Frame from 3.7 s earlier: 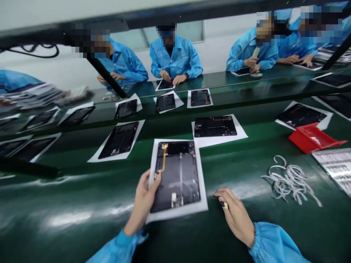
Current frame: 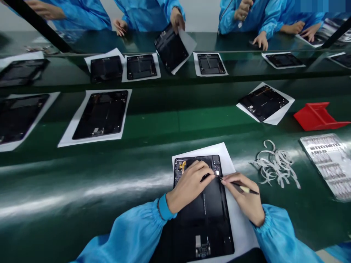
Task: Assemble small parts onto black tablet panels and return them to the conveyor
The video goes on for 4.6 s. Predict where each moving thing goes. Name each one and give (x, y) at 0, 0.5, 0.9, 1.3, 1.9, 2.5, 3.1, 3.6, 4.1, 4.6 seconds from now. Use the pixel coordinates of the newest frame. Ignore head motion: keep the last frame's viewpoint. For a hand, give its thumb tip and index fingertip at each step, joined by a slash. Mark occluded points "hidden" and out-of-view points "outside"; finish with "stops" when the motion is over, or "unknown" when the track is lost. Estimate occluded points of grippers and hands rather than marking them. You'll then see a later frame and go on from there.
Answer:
black tweezers with cream band: (245, 189) (245, 184) (244, 180) (240, 180) (254, 176) (229, 188) outside outside hidden hidden
white backing strip: hidden hidden hidden hidden hidden hidden (203, 231) (212, 231) hidden hidden
left hand: (213, 175)/(214, 177) (211, 175)/(211, 178) (210, 176)/(212, 180) (210, 176)/(211, 180) (208, 176)/(209, 177) (204, 180)/(204, 183) (201, 251)/(199, 250) (209, 247)/(219, 248) unknown
right hand: (225, 183)/(227, 187) (225, 179)/(226, 182) (223, 177)/(225, 179) (221, 178)/(222, 180) (234, 173)/(236, 175) (223, 186)/(215, 183) (211, 258)/(197, 236) outside/(211, 241) unknown

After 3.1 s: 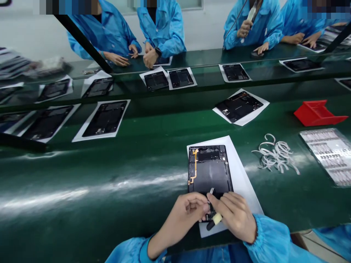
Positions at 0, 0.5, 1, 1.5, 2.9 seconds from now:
black tweezers with cream band: (217, 218) (227, 225) hidden hidden (232, 209)
white backing strip: (212, 191) (219, 193) hidden hidden hidden
left hand: (211, 205)/(209, 210) (217, 206)/(224, 209) unknown
right hand: (218, 207)/(207, 196) (233, 214)/(218, 201) unknown

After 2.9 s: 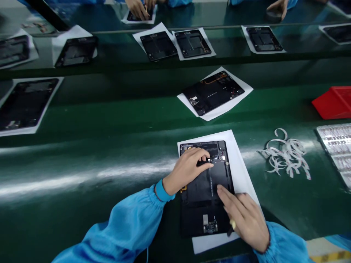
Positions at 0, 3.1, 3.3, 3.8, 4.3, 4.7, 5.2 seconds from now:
black tablet panel on white sheet: (213, 93) (195, 201) stops
black tweezers with cream band: (233, 225) (231, 162) (230, 168) (231, 166) (232, 163) (231, 165) (227, 166)
left hand: (212, 164)/(209, 160) (166, 217)/(162, 226) (198, 177)/(199, 164) (200, 170)/(202, 174) stops
right hand: (229, 206)/(215, 192) (224, 163)/(221, 173) (217, 173)/(220, 169) (217, 167)/(217, 170) (216, 164)/(219, 164) (215, 167)/(217, 168) (212, 167)/(213, 169)

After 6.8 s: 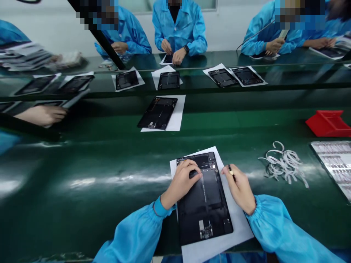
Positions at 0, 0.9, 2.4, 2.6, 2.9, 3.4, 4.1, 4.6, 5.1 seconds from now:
black tablet panel on white sheet: (203, 199) (203, 199) (203, 199) (203, 199) (203, 199) (203, 199) (203, 199) (203, 199) (205, 191)
black tweezers with cream band: (231, 172) (208, 194) (273, 188) (305, 176) (274, 174) (221, 200) (224, 222) (209, 187) (218, 179)
white backing strip: hidden hidden (247, 176) (288, 168) hidden hidden hidden hidden hidden
left hand: (201, 174)/(201, 174) (196, 191)/(197, 195) unknown
right hand: (225, 170)/(221, 176) (206, 192)/(198, 189) (260, 185)/(257, 190) (295, 173)/(297, 172) (267, 173)/(265, 168) (225, 197)/(213, 185) (220, 208)/(209, 199) (215, 181)/(201, 174) (221, 175)/(211, 168)

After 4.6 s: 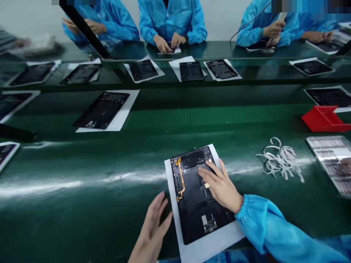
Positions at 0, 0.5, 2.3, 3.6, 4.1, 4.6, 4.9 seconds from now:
black tablet panel on white sheet: (201, 194) (202, 189) (173, 110) stops
stack of black tablet panels with white sheets: hidden hidden hidden hidden hidden (215, 204) (208, 190)
black tweezers with cream band: (207, 186) (217, 178) (213, 180) (208, 178) (210, 185) (241, 197) (263, 205)
left hand: (165, 211)/(161, 192) (182, 198)/(181, 187) unknown
right hand: (213, 180)/(198, 172) (220, 173)/(209, 167) (209, 182)/(206, 178) (209, 180)/(202, 177) (213, 184)/(205, 181) (264, 205)/(243, 198) (257, 206)/(246, 209)

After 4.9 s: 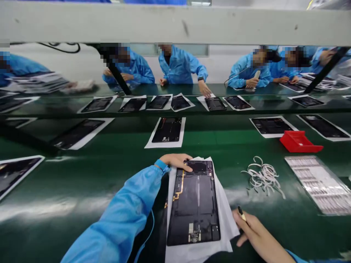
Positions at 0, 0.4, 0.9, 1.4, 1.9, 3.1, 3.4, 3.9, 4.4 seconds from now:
black tweezers with cream band: (242, 216) (239, 188) (231, 185) (229, 181) (226, 178) (234, 178) (239, 173) (213, 179) (200, 208)
left hand: (191, 172)/(193, 164) (200, 172)/(204, 162) (207, 174)/(207, 176) (204, 177)/(205, 179) (204, 177)/(205, 179) (204, 177)/(207, 176) (198, 178)/(201, 172) (198, 181)/(199, 177) (189, 199)/(188, 197)
right hand: (235, 214)/(229, 223) (230, 182)/(226, 186) (218, 182)/(217, 183) (217, 178)/(216, 179) (213, 177)/(213, 179) (219, 177)/(221, 179) (233, 171)/(227, 180) (210, 178)/(207, 184) (200, 201)/(190, 196)

